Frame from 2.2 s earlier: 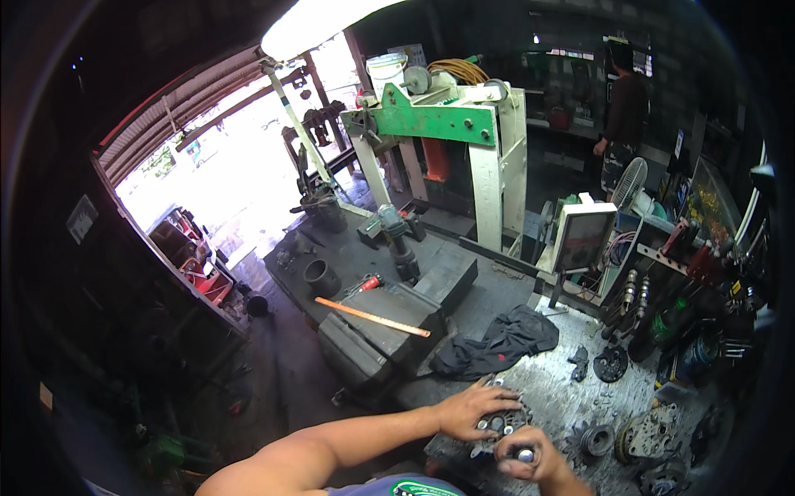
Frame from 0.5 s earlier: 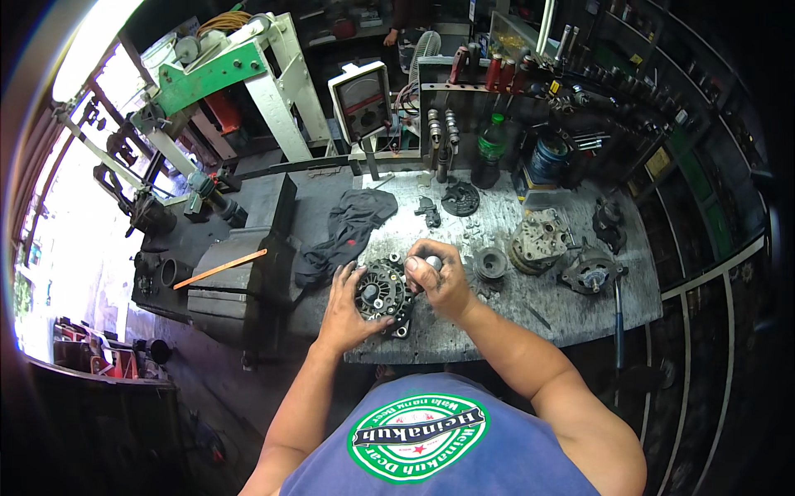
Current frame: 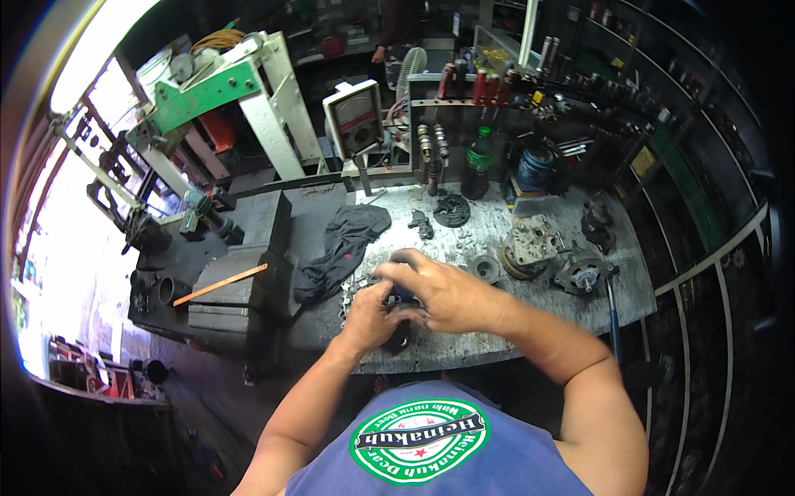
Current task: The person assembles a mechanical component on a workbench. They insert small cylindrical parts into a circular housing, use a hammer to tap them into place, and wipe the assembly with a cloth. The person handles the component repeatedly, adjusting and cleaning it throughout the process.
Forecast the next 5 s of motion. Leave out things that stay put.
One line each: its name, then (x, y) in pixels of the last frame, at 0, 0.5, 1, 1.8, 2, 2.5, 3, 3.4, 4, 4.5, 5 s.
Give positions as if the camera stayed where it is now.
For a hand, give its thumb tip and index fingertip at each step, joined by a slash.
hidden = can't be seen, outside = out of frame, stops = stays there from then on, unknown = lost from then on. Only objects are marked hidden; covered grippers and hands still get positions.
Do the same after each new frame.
round metal alternator: (390, 322) (392, 314) (386, 322) (361, 304) (361, 304) (361, 304) (361, 304) (361, 304) (361, 304) (361, 304) (375, 298)
blue-handled screwdriver: (402, 291) (404, 283) (396, 281) (422, 273) (413, 288) (413, 290) (409, 296) (414, 291) (418, 281) (415, 283) (414, 292)
left hand: (411, 309)/(402, 290) (413, 304)/(407, 283) (410, 306)/(409, 286) (430, 292)/(415, 258) (429, 291)/(417, 266) (422, 299)/(411, 272) (413, 306)/(407, 282) (421, 298)/(417, 275) (427, 296)/(420, 269) (424, 296)/(415, 271) (411, 309)/(396, 268)
right hand: (401, 307)/(389, 280) (410, 297)/(410, 273) (408, 309)/(401, 288) (438, 281)/(425, 265) (412, 304)/(416, 280) (406, 306)/(424, 283) (400, 313)/(409, 287) (415, 299)/(426, 273) (408, 301)/(427, 276) (419, 302)/(428, 276) (409, 309)/(408, 291)

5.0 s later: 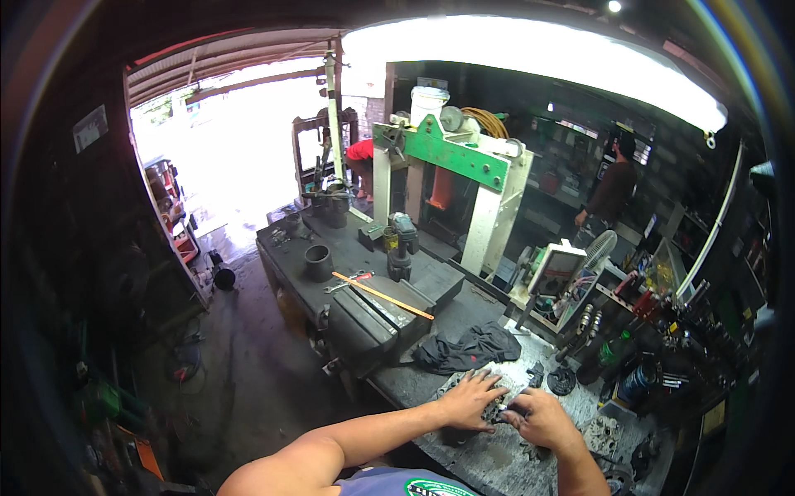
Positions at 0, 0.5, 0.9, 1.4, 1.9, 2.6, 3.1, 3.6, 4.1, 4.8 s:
round metal alternator: (479, 397) (481, 404) (483, 401) (483, 403) (480, 403) (480, 402) (481, 401) (472, 405) (461, 407) (477, 402)
blue-handled screwdriver: (514, 410) (524, 431) (511, 427) (526, 414) (522, 428) (514, 434) (518, 422) (477, 429) (457, 422) (482, 417)
left hand: (490, 423)/(506, 390) (481, 426)/(499, 396) (471, 435)/(497, 408) (473, 437)/(497, 409) (470, 439)/(497, 413) (472, 438)/(498, 411) (471, 442)/(498, 412) (452, 426)/(475, 411) (456, 415)/(463, 399) (463, 415)/(480, 398)
right hand: (502, 418)/(510, 407) (530, 413)/(522, 416) (494, 422)/(500, 428) (512, 411)/(510, 415) (505, 431)/(504, 432) (495, 441)/(499, 433) (508, 416)/(508, 424) (470, 428)/(478, 424) (464, 413)/(470, 418) (477, 415)/(488, 410)

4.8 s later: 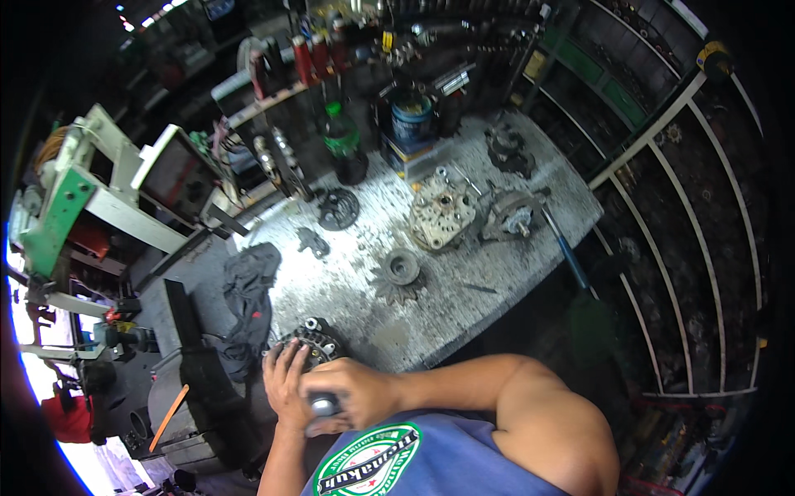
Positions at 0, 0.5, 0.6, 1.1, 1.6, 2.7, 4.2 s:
blue-handled screwdriver: (323, 404) (428, 301) (421, 296) (251, 53) (228, 79) (217, 90) (217, 90)
left hand: (320, 375)/(305, 348) (325, 368)/(295, 342) (324, 365)/(291, 342) (326, 358)/(291, 340) (339, 365)/(308, 341) (329, 369)/(303, 345) (323, 370)/(290, 349)
right hand: (314, 436)/(314, 403) (426, 312)/(419, 292) (420, 308)/(410, 286) (250, 70)/(243, 27) (222, 84)/(218, 54) (350, 210)/(349, 194) (558, 47)/(554, 54)

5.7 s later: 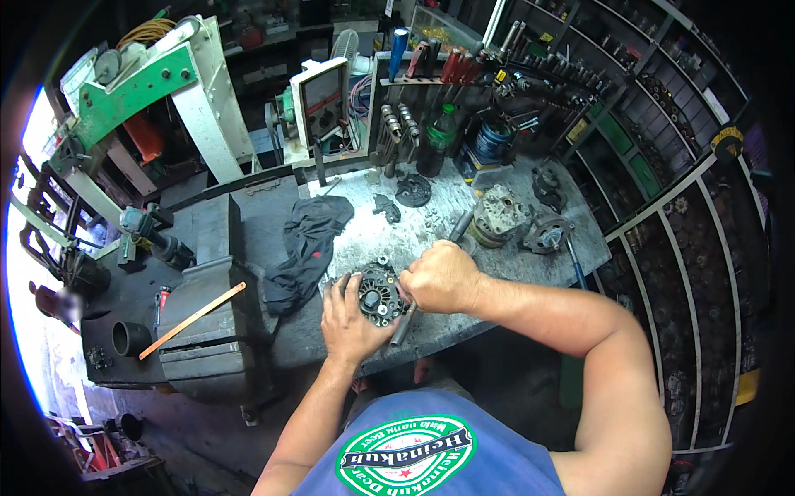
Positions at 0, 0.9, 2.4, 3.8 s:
left hand: (398, 316)/(358, 275) (391, 322)/(355, 271) (387, 326)/(358, 271) (381, 326)/(353, 277)
right hand: (408, 289)/(418, 285) (422, 300)/(423, 293) (421, 291)/(425, 284) (407, 297)/(416, 288)

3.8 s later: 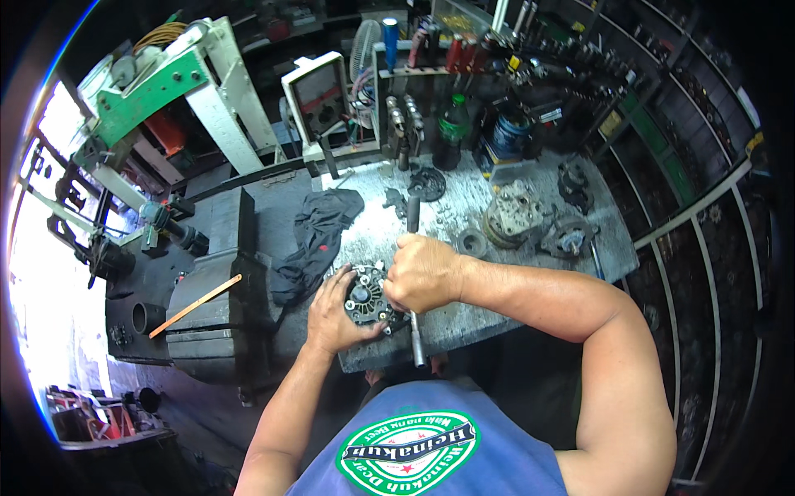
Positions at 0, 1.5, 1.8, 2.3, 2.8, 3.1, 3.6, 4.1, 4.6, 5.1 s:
metal T-handle socket wrench: (414, 278) (419, 273) (432, 268) (419, 276) (447, 274) (445, 243) (427, 254) (418, 269) stops
left hand: (379, 323)/(353, 273) (388, 323)/(343, 274) (380, 323)/(349, 265) (381, 324)/(348, 266) (354, 329)/(344, 254) (377, 337)/(348, 267) (373, 337)/(355, 268) (377, 336)/(357, 269) (384, 328)/(348, 272) (377, 332)/(357, 268)
right hand: (400, 298)/(410, 289) (401, 283)/(407, 281) (429, 290)/(429, 285) (406, 300)/(413, 288) (442, 291)/(436, 291) (435, 258)/(435, 259) (423, 273)/(428, 271) (415, 290)/(418, 283) (405, 275)/(409, 272) (409, 288)/(413, 283)

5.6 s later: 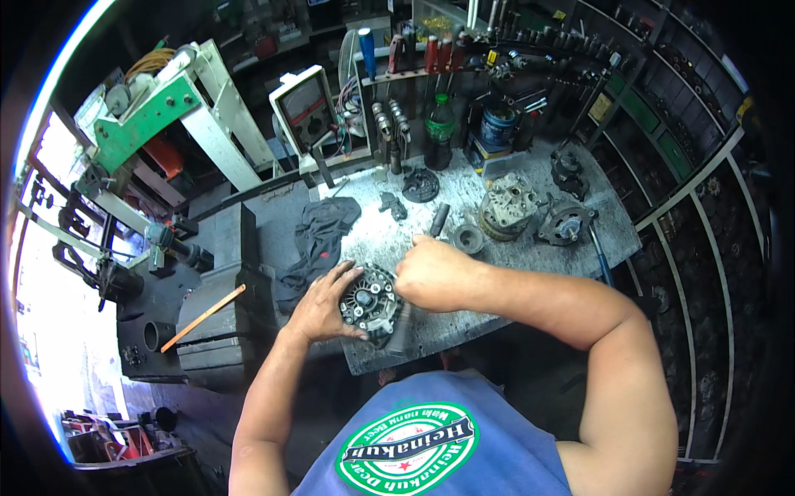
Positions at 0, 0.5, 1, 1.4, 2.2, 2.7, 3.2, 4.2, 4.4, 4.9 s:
round metal alternator: (371, 304) (372, 300) (374, 301) (370, 303) (363, 305) (357, 307) (355, 308) (359, 306) stops
metal T-handle socket wrench: (421, 275) (426, 254) (406, 257) (400, 260) (568, 108) (525, 91) (518, 93) hidden hidden hidden
left hand: (365, 340)/(360, 268) (378, 339)/(345, 271) (382, 337)/(349, 274) (380, 339)/(344, 279) (373, 338)/(328, 284) (371, 338)/(317, 292) (372, 338)/(315, 296) (380, 336)/(316, 295) (376, 339)/(320, 290) (356, 343)/(295, 294)
right hand: (419, 294)/(420, 290) (422, 272)/(426, 271) (405, 280)/(408, 273) (396, 283)/(401, 276) (554, 108)/(550, 103) (516, 99)/(513, 99) (511, 102)/(507, 102) (522, 128)/(518, 123) (479, 264)/(473, 255) (428, 297)/(424, 277)

